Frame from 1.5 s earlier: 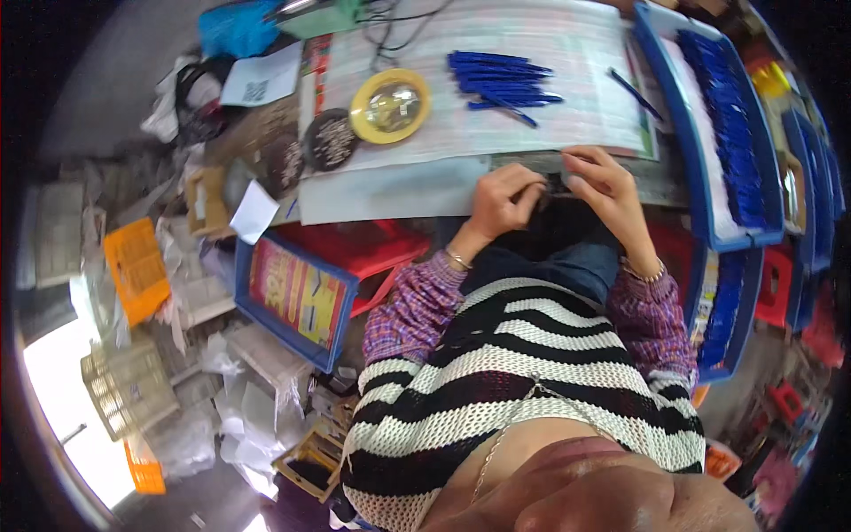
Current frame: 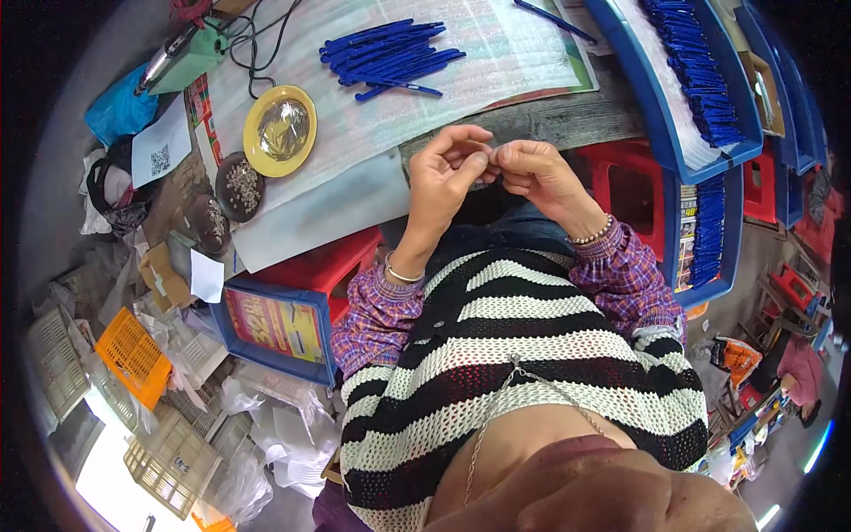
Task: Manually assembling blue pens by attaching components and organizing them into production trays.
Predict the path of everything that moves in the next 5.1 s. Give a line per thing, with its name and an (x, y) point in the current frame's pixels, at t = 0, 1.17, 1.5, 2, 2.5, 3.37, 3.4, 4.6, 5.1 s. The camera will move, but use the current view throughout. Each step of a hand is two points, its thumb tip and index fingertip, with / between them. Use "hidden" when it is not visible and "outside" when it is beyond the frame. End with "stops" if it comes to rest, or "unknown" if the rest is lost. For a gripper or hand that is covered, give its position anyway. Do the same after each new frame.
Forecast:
blue pen: (406, 86) (406, 86) (406, 86) (406, 86) (406, 86) (406, 86) (406, 86) (434, 116) (520, 92)
left hand: (484, 157)/(487, 135) (471, 143)/(474, 135) (468, 147)/(472, 138) (470, 152)/(473, 142) (480, 156)/(484, 143) (469, 154)/(472, 143) (469, 156)/(473, 145) (425, 118)/(433, 107) (391, 89)/(393, 66)
right hand: (501, 149)/(493, 159) (521, 122)/(533, 149) (519, 121)/(530, 148) (512, 139)/(504, 144) (504, 158)/(493, 152) (519, 149)/(494, 128) (519, 150)/(494, 132) (503, 154)/(488, 135) (517, 110)/(503, 111)

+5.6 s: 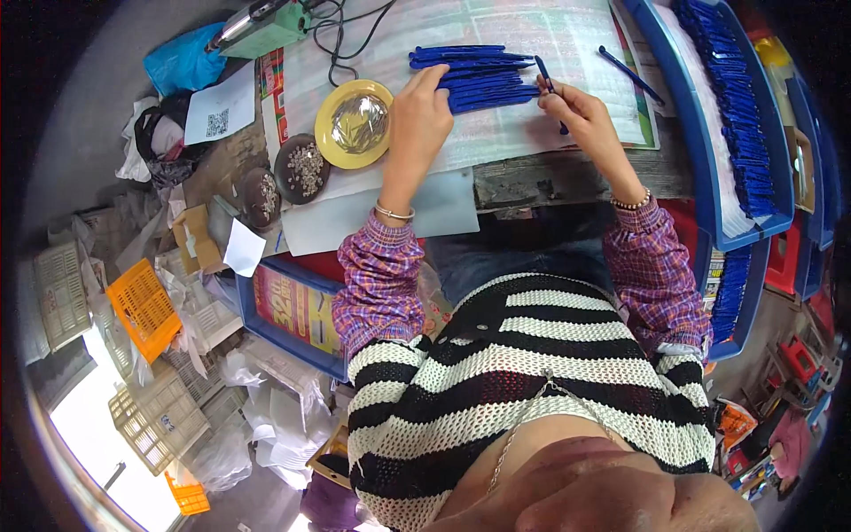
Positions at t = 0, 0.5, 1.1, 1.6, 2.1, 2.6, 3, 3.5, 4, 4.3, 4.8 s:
blue pen: (551, 93) (578, 122) (537, 184) (532, 189) (526, 196) (528, 196) (528, 196) (530, 194) (537, 207) (537, 205) (527, 200)
small silver metal pen part: hidden hidden hidden (394, 132) (475, 171) (493, 185) (494, 184) hidden hidden hidden hidden
left hand: (441, 93)/(443, 72) (359, 131)/(355, 112) (372, 130)/(367, 122) (387, 133)/(387, 122) (460, 177)/(469, 166) (485, 188)/(491, 180) (483, 188)/(491, 179) (494, 189)/(508, 180) (511, 201)/(520, 177) (513, 198)/(518, 178) (465, 187)/(473, 184)
right hand: (547, 101)/(540, 97) (575, 129)/(562, 136) (541, 194)/(526, 196) (539, 197)/(526, 195) (536, 203)/(528, 194) (538, 204)/(528, 194) (539, 202)/(529, 195) (544, 201)/(536, 191) (547, 208)/(537, 211) (546, 204)/(535, 207) (539, 201)/(527, 203)

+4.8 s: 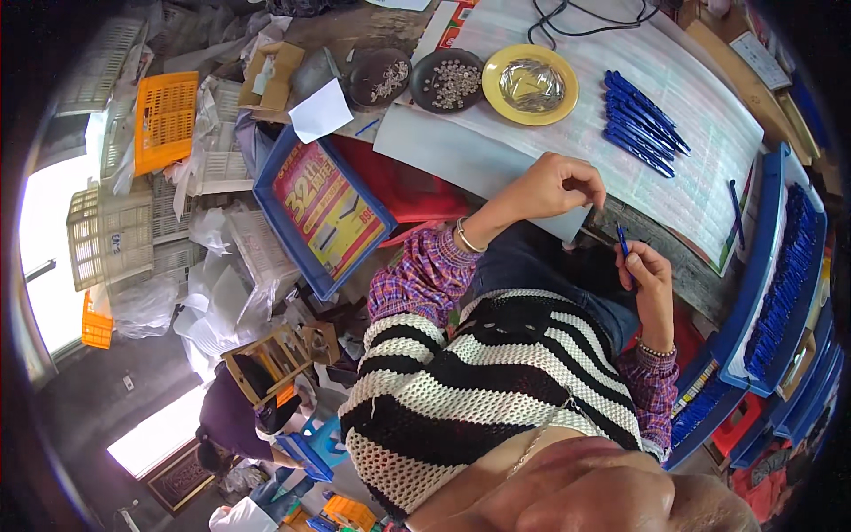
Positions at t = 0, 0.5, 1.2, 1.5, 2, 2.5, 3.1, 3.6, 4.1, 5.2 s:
blue pen: (624, 246) (616, 248) (597, 246) (594, 247) (604, 240) (602, 252) (603, 252) (605, 251) (604, 248) (605, 239)
left hand: (589, 202)/(598, 205) (546, 183)/(557, 182) (389, 86)/(389, 77) (386, 82)/(384, 77) (398, 82)/(397, 73) (584, 226)/(597, 229) (583, 232)/(596, 234) (588, 234)/(599, 233) (591, 234)/(606, 236) (583, 237)/(596, 232)
right hand: (630, 254)/(618, 248) (623, 253)/(610, 249) (607, 253)/(595, 249) (603, 255)/(592, 250) (613, 249)/(606, 242) (609, 266)/(614, 250) (610, 266)/(614, 251) (612, 264)/(617, 250) (616, 261)/(622, 248) (612, 249)/(611, 239)

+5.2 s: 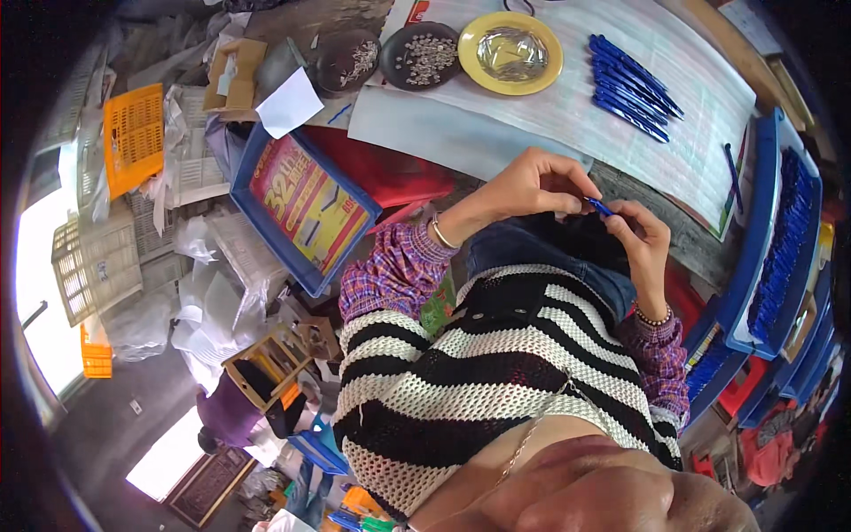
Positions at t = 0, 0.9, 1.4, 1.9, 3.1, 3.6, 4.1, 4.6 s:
blue pen: (601, 209) (474, 153) (474, 150) (476, 132) (555, 140) (570, 149) (569, 161) (587, 178)
left hand: (579, 208)/(592, 202) (470, 159)/(473, 149) (471, 157)/(473, 144) (476, 142)/(476, 128) (556, 148)/(558, 133) (565, 157)/(570, 142) (562, 167)/(567, 152) (580, 184)/(587, 170)
right hand: (609, 219)/(607, 209) (469, 88)/(453, 77) (459, 91)/(451, 86) (501, 112)/(499, 103) (544, 189)/(543, 185) (550, 199)/(546, 193) (591, 190)/(581, 182) (602, 184)/(592, 178)

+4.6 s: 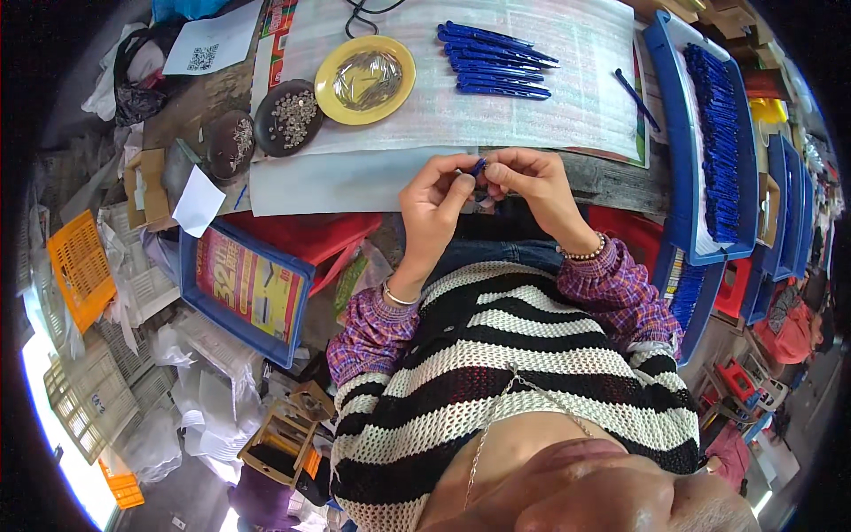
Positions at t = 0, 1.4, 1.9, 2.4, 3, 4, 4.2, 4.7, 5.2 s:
blue pen: (476, 169) (488, 166) (490, 166) (493, 166) (495, 166) (321, 205) (327, 203) (378, 175) (497, 167)
left hand: (470, 178)/(473, 161) (480, 173)/(485, 159) (482, 174)/(487, 161) (484, 176)/(491, 162) (488, 174)/(496, 160) (349, 185)/(351, 179) (379, 182)/(382, 178) (439, 160)/(440, 158) (489, 168)/(494, 160)
right hand: (492, 168)/(482, 166) (501, 163)/(493, 166) (497, 173)/(492, 167) (500, 172)/(497, 165) (506, 164)/(501, 153) (516, 167)/(510, 172) (506, 173)/(501, 178) (505, 177)/(493, 170) (520, 172)/(509, 164)

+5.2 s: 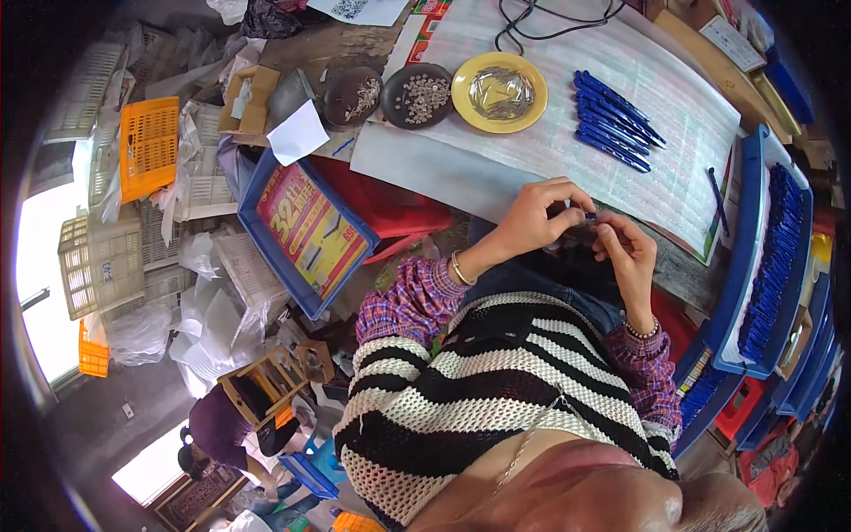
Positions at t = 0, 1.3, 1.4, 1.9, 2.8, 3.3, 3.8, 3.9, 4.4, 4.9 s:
blue pen: (586, 215) (578, 200) (581, 194) (548, 187) (556, 189) (603, 229) (635, 262) (637, 263) (626, 277) (635, 296)
left hand: (580, 214)/(587, 208) (583, 207)/(586, 196) (581, 204)/(585, 193) (549, 197)/(552, 185) (561, 198)/(559, 186) (598, 227)/(600, 222) (627, 259)/(630, 252) (630, 262)/(633, 256) (618, 275)/(621, 271) (621, 296)/(631, 289)
right hand: (604, 227)/(597, 217) (599, 205)/(593, 199) (596, 199)/(590, 194) (564, 185)/(558, 186) (574, 186)/(567, 193) (613, 246)/(612, 236) (638, 277)/(638, 268) (639, 280)/(638, 273) (631, 297)/(629, 284) (640, 309)/(630, 297)

